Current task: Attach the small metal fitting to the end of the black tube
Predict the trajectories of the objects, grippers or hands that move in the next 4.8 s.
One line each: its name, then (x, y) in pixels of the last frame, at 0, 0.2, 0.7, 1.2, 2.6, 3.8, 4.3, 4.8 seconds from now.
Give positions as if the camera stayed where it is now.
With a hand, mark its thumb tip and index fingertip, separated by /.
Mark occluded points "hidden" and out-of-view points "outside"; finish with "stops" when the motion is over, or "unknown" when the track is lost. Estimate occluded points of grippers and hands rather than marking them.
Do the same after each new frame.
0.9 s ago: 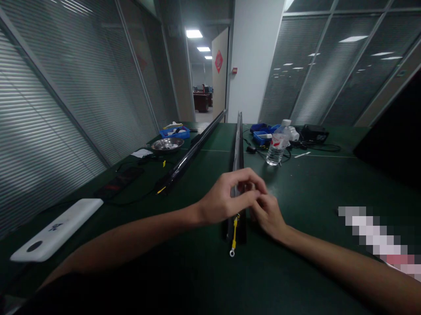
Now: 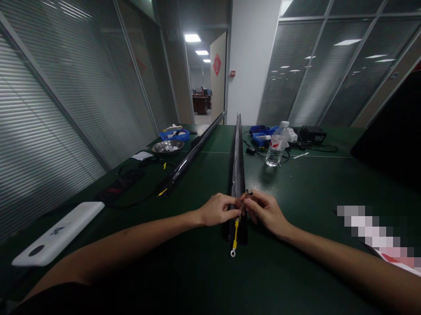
right hand: (244, 200)/(240, 204) (243, 202)/(241, 205) (245, 201)/(243, 207) (246, 200)/(242, 208) (246, 199)/(246, 208) stops

